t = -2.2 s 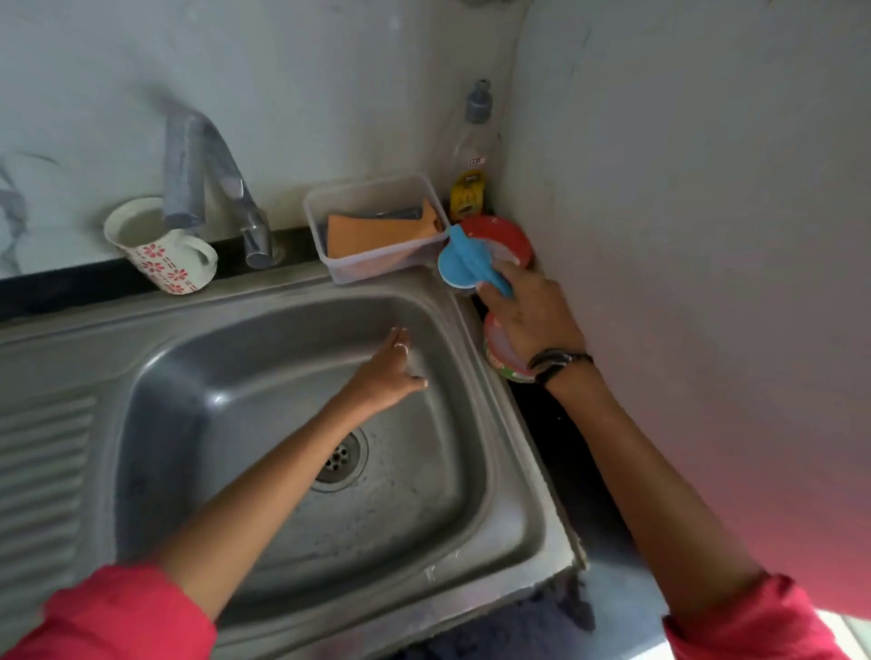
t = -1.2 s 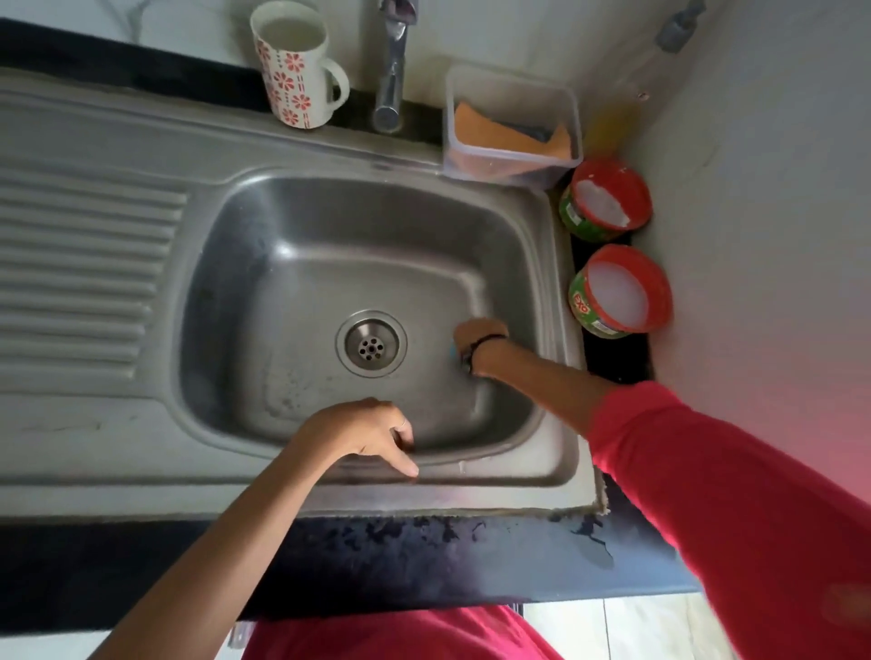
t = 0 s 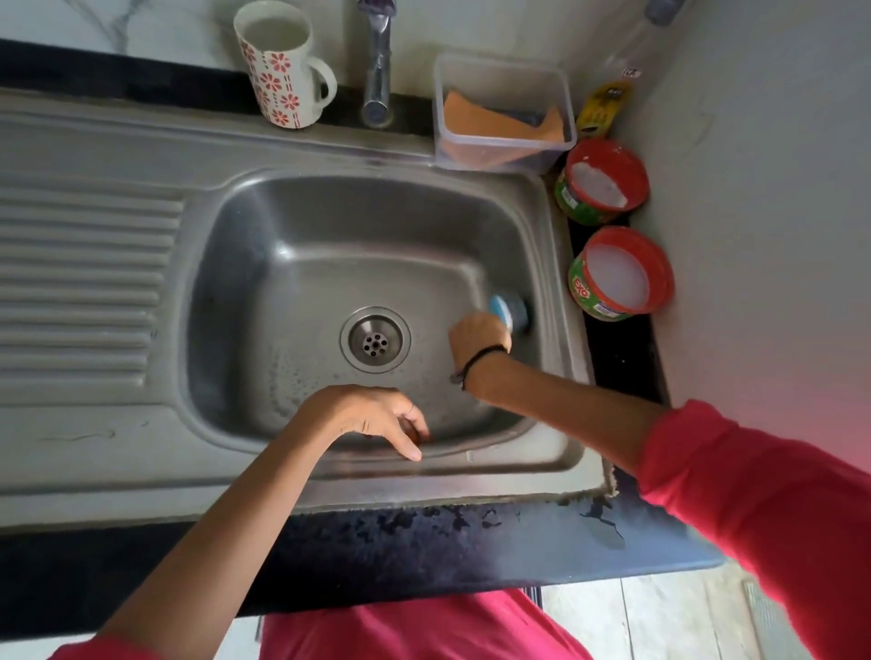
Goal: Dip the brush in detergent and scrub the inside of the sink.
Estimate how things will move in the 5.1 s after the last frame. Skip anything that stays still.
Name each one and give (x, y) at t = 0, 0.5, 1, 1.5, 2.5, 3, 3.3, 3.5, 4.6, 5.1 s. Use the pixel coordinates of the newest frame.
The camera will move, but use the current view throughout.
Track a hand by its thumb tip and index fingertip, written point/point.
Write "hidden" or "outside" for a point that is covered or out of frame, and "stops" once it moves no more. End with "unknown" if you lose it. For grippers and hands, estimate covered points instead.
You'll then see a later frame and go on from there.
blue scrub brush: (502, 314) (488, 262) (476, 251) (465, 241) hidden hidden hidden (439, 219) (401, 228) (374, 221)
left hand: (420, 459)/(430, 443) (418, 457)/(425, 444) (417, 458)/(425, 443) (415, 461)/(424, 443) (276, 228)/(308, 189) (246, 195)/(288, 163) (250, 185)/(292, 161) (252, 184)/(289, 163) (251, 193)/(292, 164) (257, 169)/(302, 154)
right hand: (466, 330)/(465, 327) (476, 283)/(479, 289) (469, 276)/(468, 274) (467, 256)/(465, 259) unknown

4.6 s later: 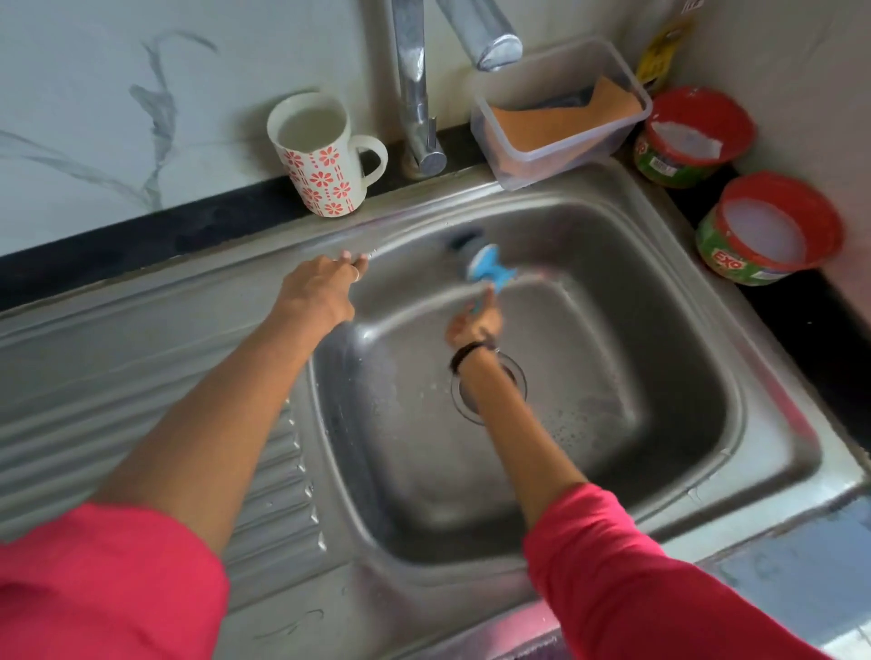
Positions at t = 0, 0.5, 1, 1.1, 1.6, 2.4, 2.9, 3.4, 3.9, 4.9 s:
blue scrub brush: (486, 269) (458, 273) (361, 322) (398, 296) (416, 301) (518, 265) (551, 273) (396, 330) (521, 339) (747, 80)
left hand: (332, 297)/(356, 250) (331, 271)/(363, 236) (334, 261)/(362, 239) (334, 261)/(364, 236) (326, 278)/(364, 240) (368, 250)/(339, 265) (370, 244)/(343, 257) (364, 241)/(344, 246) (366, 249)/(332, 268) (658, 141)/(638, 163)
right hand: (478, 282)/(470, 303) (458, 290)/(449, 319) (364, 336)/(359, 376) (401, 307)/(393, 348) (427, 310)/(419, 337) (511, 278)/(496, 296) (544, 281)/(530, 297) (416, 338)/(430, 340) (528, 353)/(538, 363) (764, 86)/(753, 105)

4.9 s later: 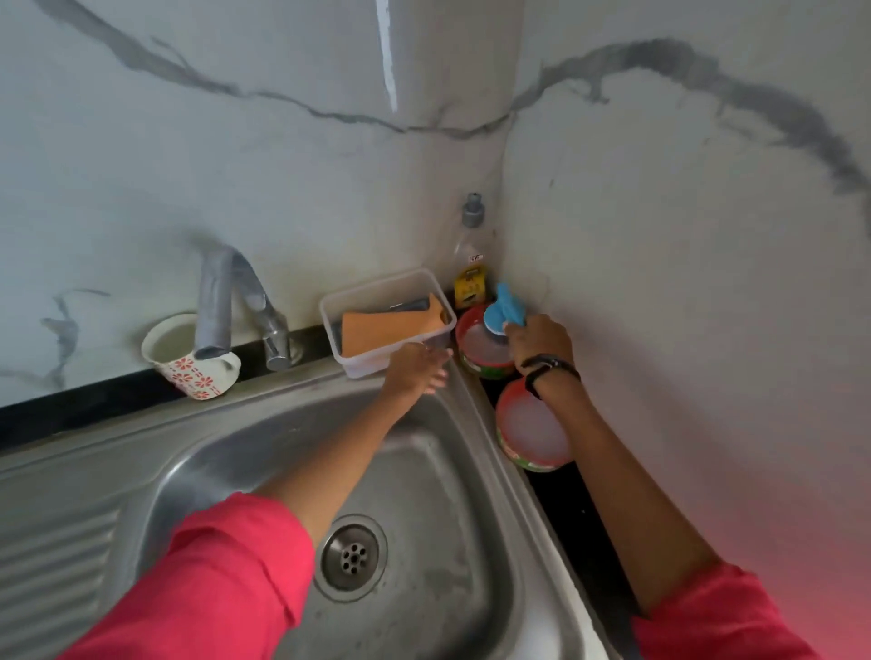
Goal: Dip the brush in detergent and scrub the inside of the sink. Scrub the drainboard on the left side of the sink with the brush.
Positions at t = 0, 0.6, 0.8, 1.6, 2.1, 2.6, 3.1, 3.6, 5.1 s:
blue scrub brush: (505, 313) (478, 320) (486, 332) (483, 337) (474, 325) (255, 420) outside outside outside
left hand: (452, 350)/(447, 361) (462, 338)/(467, 347) (459, 337)/(463, 340) (467, 351)/(469, 342) (430, 397)/(441, 392) (222, 500)/(244, 487) outside outside outside
right hand: (509, 320)/(520, 326) (478, 322)/(490, 322) (494, 332)/(501, 329) (490, 344)/(498, 347) (486, 333)/(488, 348) (276, 423)/(283, 442) outside outside outside

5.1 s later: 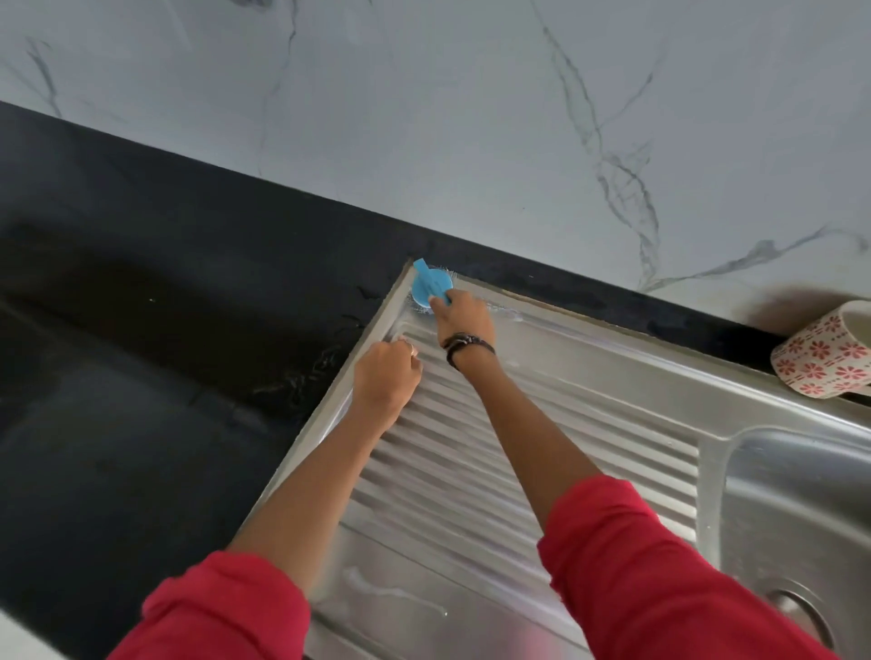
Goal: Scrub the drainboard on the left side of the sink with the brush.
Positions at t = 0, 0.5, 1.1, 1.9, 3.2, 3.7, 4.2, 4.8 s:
blue scrub brush: (433, 286) (703, 382) (623, 350) (759, 399) outside outside outside outside
left hand: (414, 353)/(410, 350) (477, 373)/(476, 374) (524, 395)/(515, 380) (538, 407)/(523, 381) (713, 543)/(685, 458) (731, 537)/(729, 461) outside outside
right hand: (440, 297)/(441, 315) (699, 405)/(712, 410) (635, 366)/(635, 371) (771, 419)/(769, 423) outside outside outside outside

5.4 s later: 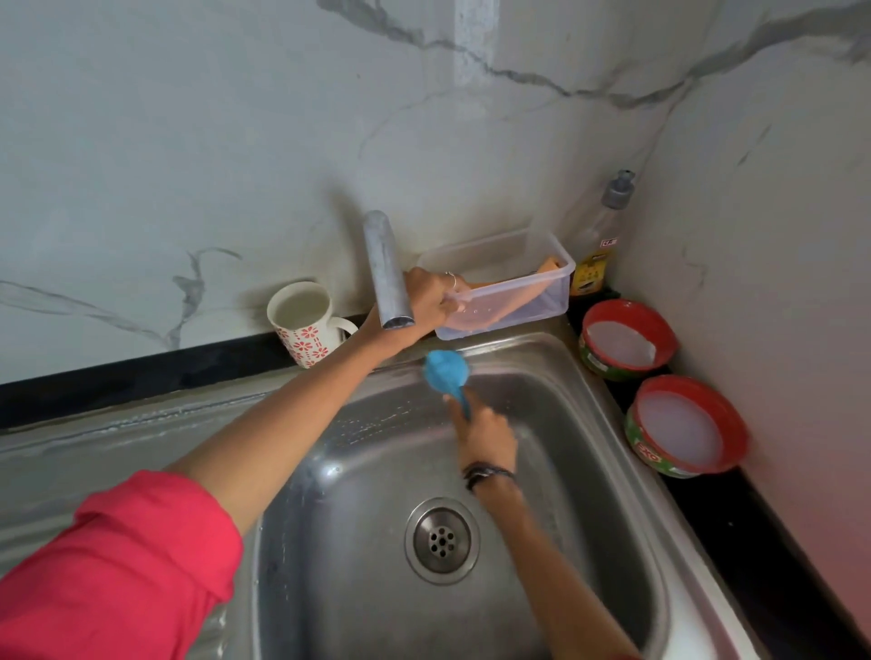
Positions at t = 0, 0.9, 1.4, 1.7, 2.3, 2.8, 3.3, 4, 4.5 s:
blue scrub brush: (448, 374) (502, 348) (550, 377) (555, 381) (568, 411) (663, 324) (617, 325) (605, 434) (610, 449)
clear plastic container with orange cloth: (497, 283) (499, 277) (498, 293) (489, 308) (495, 304) stops
left hand: (462, 300)/(461, 304) (469, 288)/(474, 273) (473, 304)/(479, 290) (467, 321)/(471, 314) (475, 331)/(478, 326) (579, 390)/(598, 339) (586, 382)/(598, 334) (602, 652)/(575, 580) outside
right hand: (456, 392)/(468, 387) (500, 365)/(515, 358) (545, 395)/(563, 389) (552, 402)/(574, 391) (572, 425)/(585, 424) (677, 334)/(669, 341) (622, 326)/(629, 331) (609, 471)/(619, 469) (625, 466)/(626, 460)

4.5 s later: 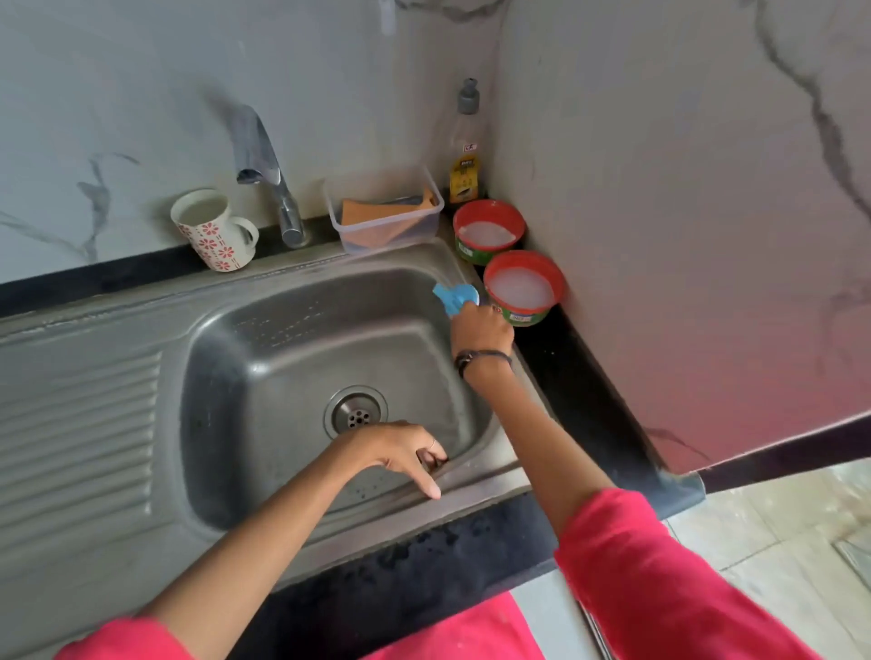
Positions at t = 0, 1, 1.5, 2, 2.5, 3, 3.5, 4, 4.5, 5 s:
blue scrub brush: (457, 301) (496, 405) (528, 434) (521, 454) (516, 468) (463, 474) (426, 499) (430, 469) (447, 463) (470, 471)
left hand: (440, 493)/(447, 457) (435, 503)/(442, 447) (435, 505)/(440, 447) (431, 509)/(435, 448) (433, 514)/(433, 453) (384, 525)/(373, 485) (376, 534)/(364, 494) (380, 531)/(367, 488) (381, 530)/(364, 491) (298, 573)/(274, 533)
right hand: (466, 310)/(472, 312) (492, 418)/(511, 411) (528, 452)/(542, 440) (523, 473)/(535, 461) (521, 481)/(530, 473) (469, 494)/(481, 476) (436, 514)/(447, 508) (432, 482)/(439, 474) (449, 472)/(454, 469) (478, 473)/(478, 471)

